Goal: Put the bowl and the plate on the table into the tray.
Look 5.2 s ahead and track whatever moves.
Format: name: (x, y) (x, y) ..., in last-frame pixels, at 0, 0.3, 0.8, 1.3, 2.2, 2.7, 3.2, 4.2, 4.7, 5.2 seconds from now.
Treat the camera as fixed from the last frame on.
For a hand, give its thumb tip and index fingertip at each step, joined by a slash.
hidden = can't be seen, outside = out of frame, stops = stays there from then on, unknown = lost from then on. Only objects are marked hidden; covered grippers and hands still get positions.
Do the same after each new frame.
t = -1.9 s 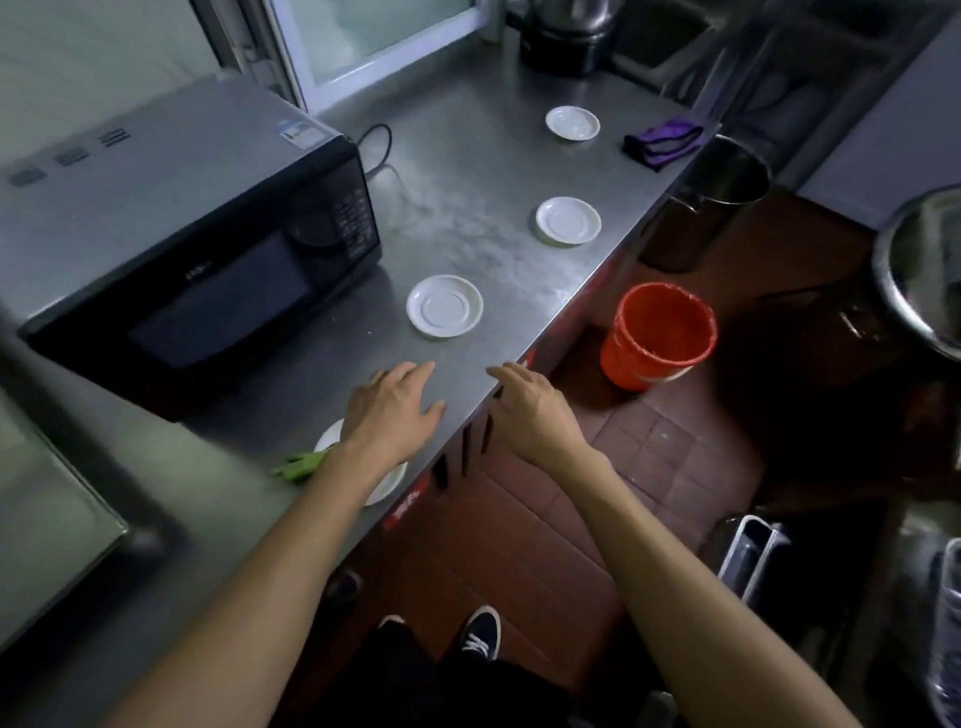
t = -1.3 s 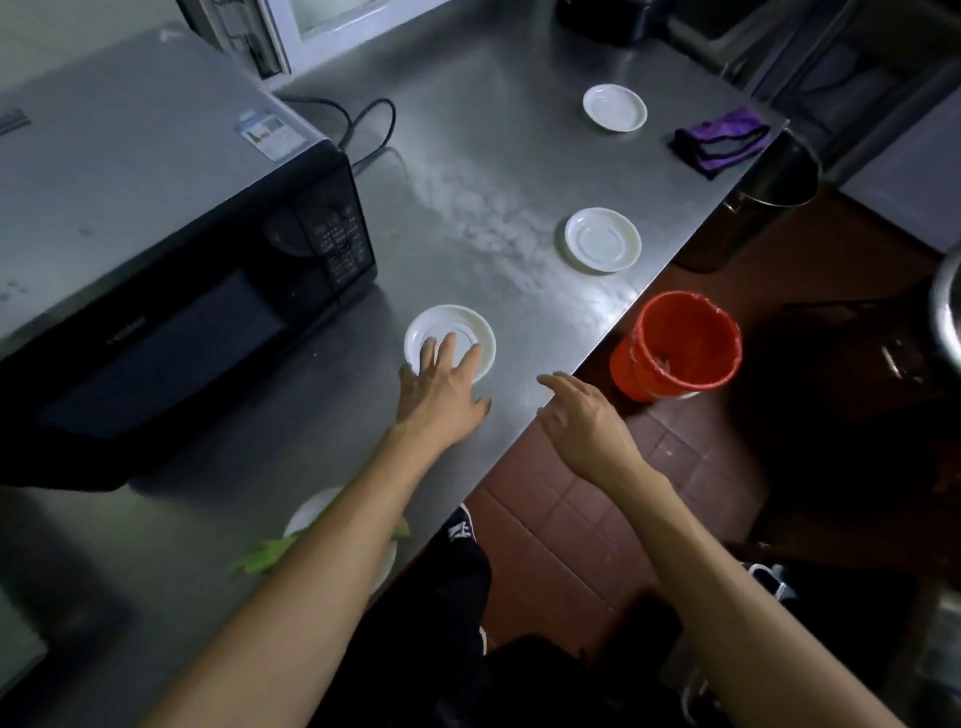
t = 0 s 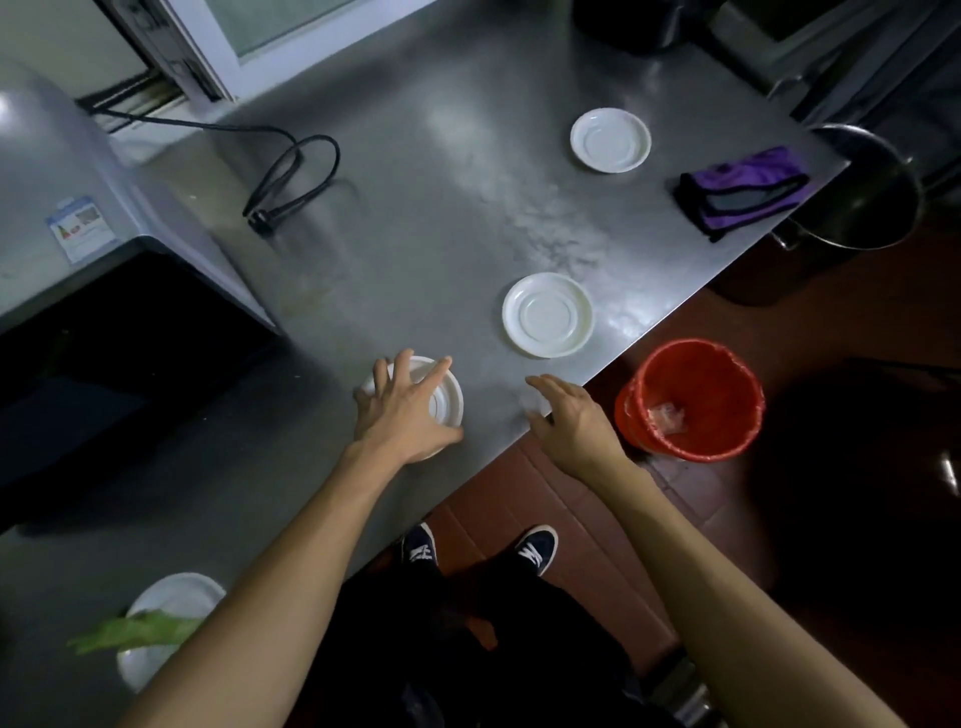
small white plate: (416, 402) (450, 382) (442, 345) (456, 354) (277, 685) outside outside outside outside outside
small white plate: (548, 314) (548, 314) (544, 312) (544, 310) (317, 525) outside outside outside outside outside
left hand: (463, 433)/(447, 359) (499, 407)/(475, 336) (487, 363)/(462, 301) (511, 357)/(468, 304) (332, 643)/(229, 648) outside outside outside outside outside
right hand: (537, 416)/(533, 376) (557, 390)/(557, 342) (518, 355)/(526, 283) (529, 351)/(515, 284) (342, 594)/(258, 532) outside outside outside outside outside

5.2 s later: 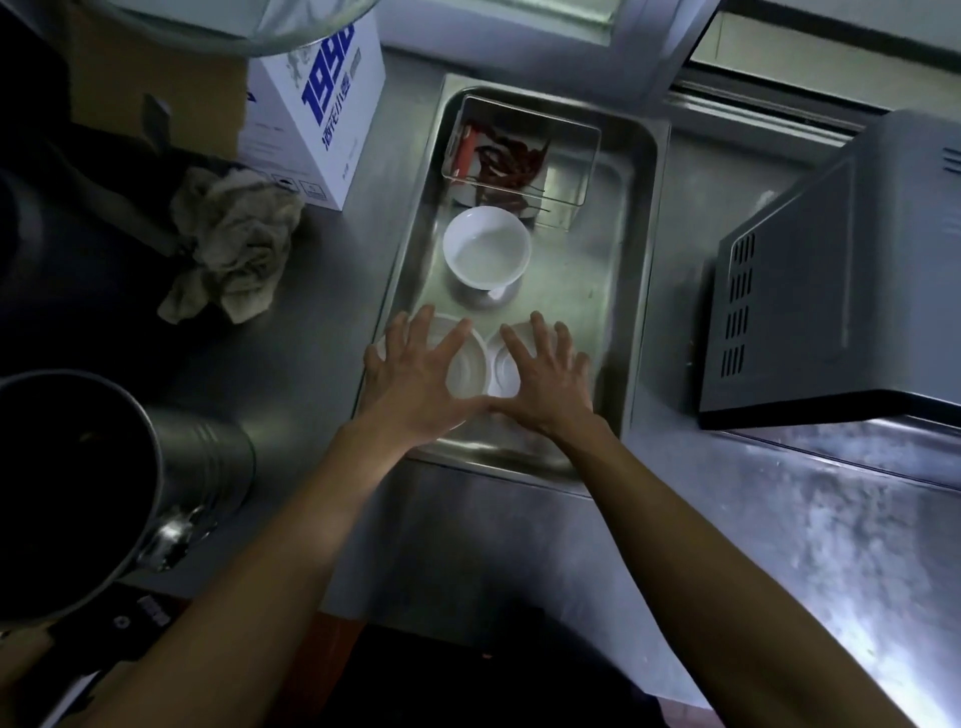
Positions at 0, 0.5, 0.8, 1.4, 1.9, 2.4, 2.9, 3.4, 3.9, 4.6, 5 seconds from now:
small white plate: (438, 365) (490, 362) (520, 360) (523, 368) (516, 364) (516, 364) (516, 364) hidden hidden hidden hidden
left hand: (499, 398)/(465, 314) (534, 403)/(525, 320) (564, 400)/(558, 320) (568, 410)/(564, 332) (582, 408)/(586, 350) (759, 614)/(771, 544) outside outside outside outside outside
right hand: (477, 402)/(508, 325) (560, 368)/(571, 317) (594, 383)/(600, 335) (627, 410)/(631, 357) (640, 449)/(654, 406) (814, 675)/(831, 619) outside outside outside outside outside

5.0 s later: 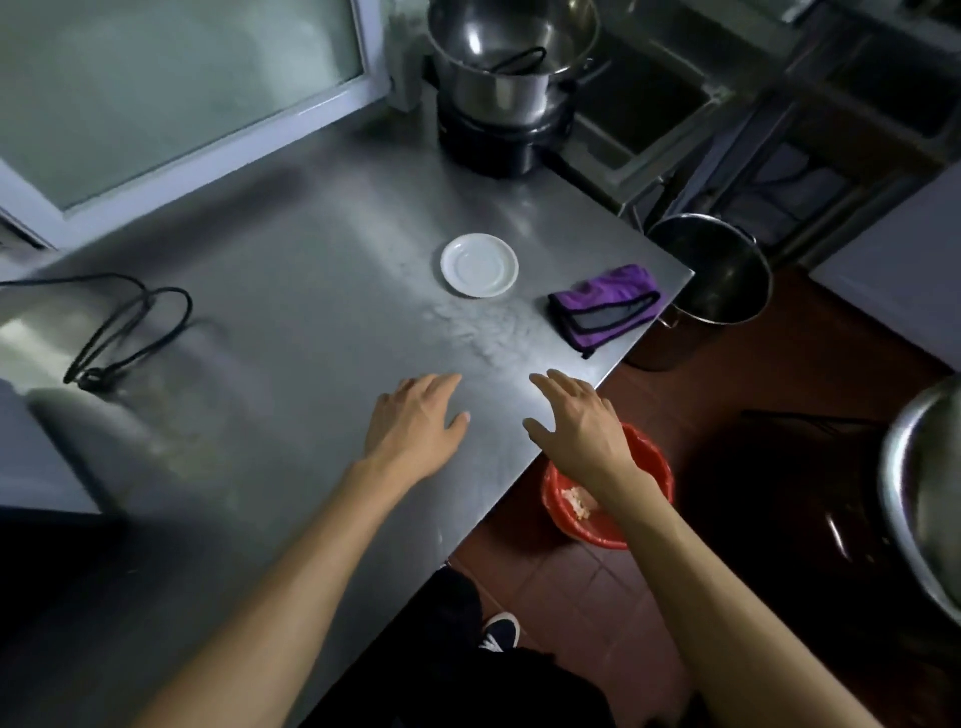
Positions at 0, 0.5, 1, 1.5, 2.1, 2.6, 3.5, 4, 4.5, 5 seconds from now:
small white plate: (479, 266) (479, 266) (479, 266) (475, 267) (440, 302) (447, 308) (328, 441) outside outside outside
left hand: (464, 411)/(452, 374) (432, 350)/(418, 321) (453, 296)/(435, 277) (445, 293)/(424, 280) (404, 336)/(377, 326) (410, 346)/(382, 335) (287, 533)/(243, 528) outside outside outside
right hand: (527, 422)/(536, 377) (477, 348)/(483, 302) (465, 299)/(464, 250) (458, 300)/(452, 244) (435, 345)/(414, 281) (440, 348)/(420, 287) (341, 502)/(284, 437) outside outside outside

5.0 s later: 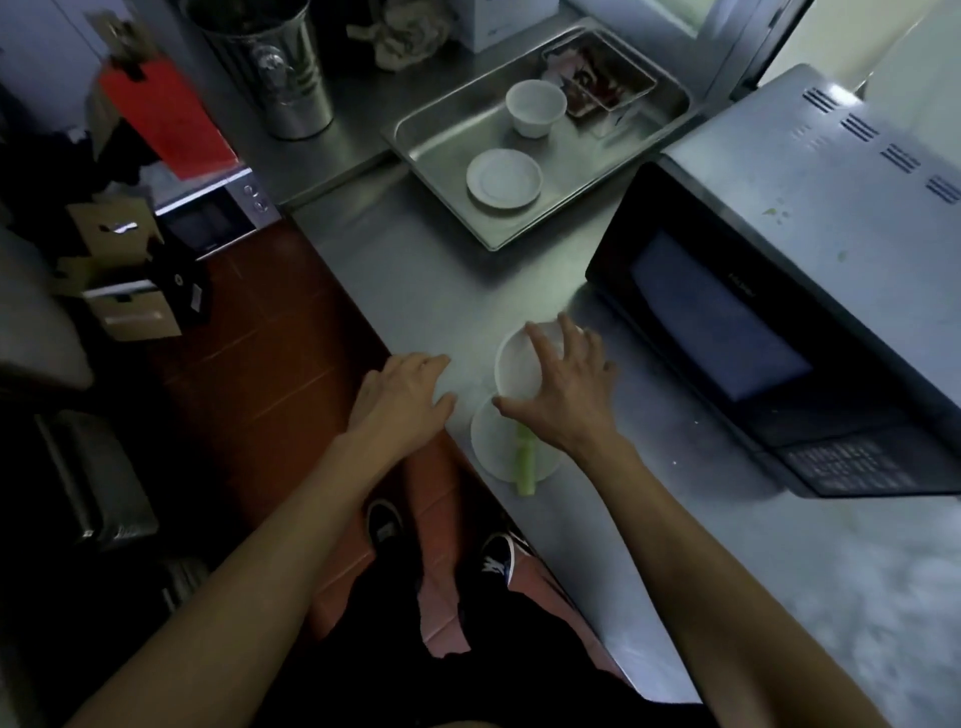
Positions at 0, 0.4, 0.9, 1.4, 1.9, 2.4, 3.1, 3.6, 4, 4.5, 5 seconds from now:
small white plate: (541, 368) (551, 367) (505, 294) (493, 186) (500, 168) (502, 176) stops
green vegetable stalk: (526, 447) (526, 447) (526, 447) (526, 447) (526, 447) (526, 447) (526, 447) (526, 447) (526, 447) (526, 447) (524, 404)
left hand: (454, 387)/(444, 348) (469, 353)/(476, 318) (424, 279)/(434, 249) (416, 190)/(422, 168) (436, 139)/(451, 123) (441, 141)/(455, 132) (447, 141)/(464, 131) (465, 169)/(490, 157) (460, 273)/(489, 258) (437, 383)/(473, 370) (465, 391)/(497, 384)
right hand: (495, 402)/(534, 326) (497, 388)/(556, 334) (451, 313)/(512, 256) (448, 202)/(500, 152) (456, 177)/(510, 143) (460, 178)/(510, 148) (479, 169)/(520, 157) (495, 195)/(531, 189) (485, 313)/(526, 307) (460, 441)/(500, 433) (502, 439)/(536, 422)

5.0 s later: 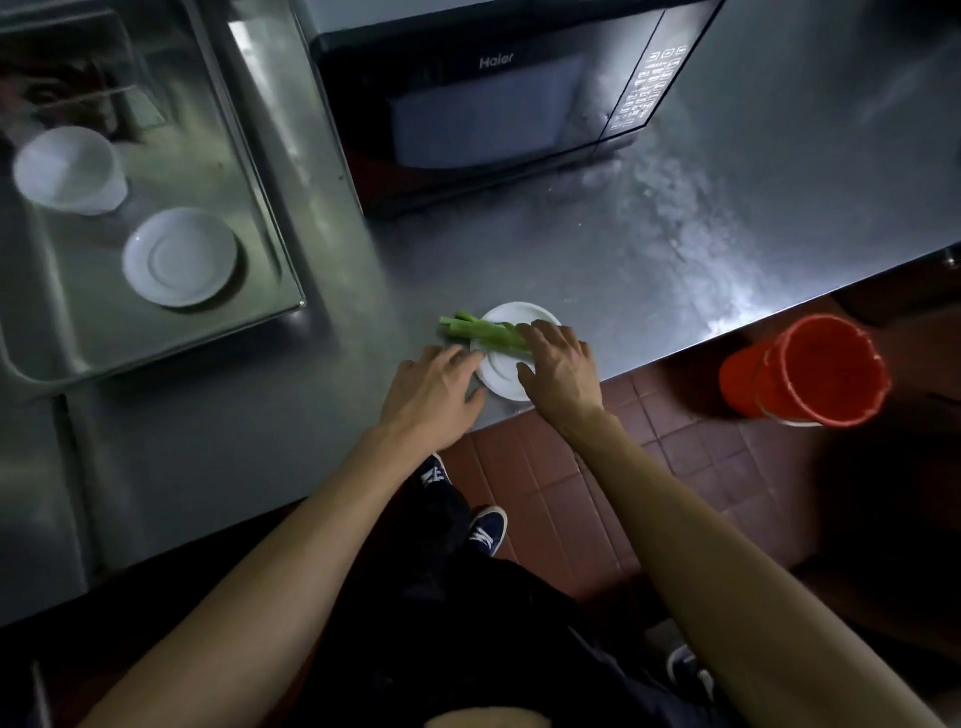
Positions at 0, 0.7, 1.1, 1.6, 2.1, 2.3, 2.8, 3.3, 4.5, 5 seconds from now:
small white plate: (520, 351) (520, 351) (519, 351) (524, 350) (500, 339) (458, 336) (261, 315) (161, 274) (181, 252) (169, 257)
green vegetable stalk: (497, 335) (541, 305) (593, 311) (604, 315) (579, 288) (537, 275) (318, 236) (179, 195) (125, 150) (94, 221)
left hand: (478, 388)/(475, 354) (513, 381)/(512, 351) (559, 392)/(549, 316) (561, 395)/(554, 312) (549, 384)/(523, 302) (517, 378)/(476, 293) (331, 346)/(255, 263) (222, 295)/(151, 218) (228, 263)/(169, 215) (142, 294)/(87, 264)
right hand: (530, 368)/(521, 329) (562, 331)/(559, 306) (612, 343)/(611, 319) (620, 345)/(619, 320) (601, 315)/(592, 290) (561, 299)/(553, 276) (362, 268)/(353, 244) (242, 223)/(234, 204) (185, 186)/(183, 169) (164, 241)/(157, 231)

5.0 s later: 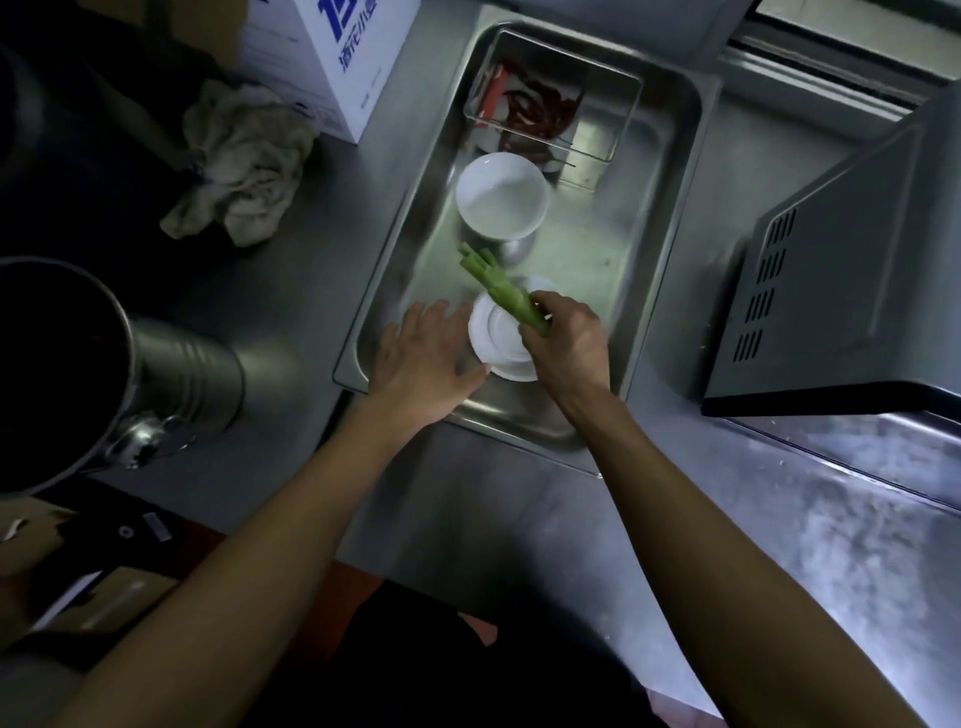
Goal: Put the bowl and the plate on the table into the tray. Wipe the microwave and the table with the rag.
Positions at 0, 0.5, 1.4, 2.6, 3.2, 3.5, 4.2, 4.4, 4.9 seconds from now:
green vegetable stalk: (510, 294) (500, 304) (503, 323) hidden hidden hidden hidden hidden hidden
left hand: (487, 363)/(465, 304) (479, 362)/(464, 319) (599, 428)/(605, 381) outside outside outside outside outside outside
right hand: (535, 328)/(533, 309) (522, 336)/(523, 315) (665, 456)/(677, 424) outside outside outside outside outside outside

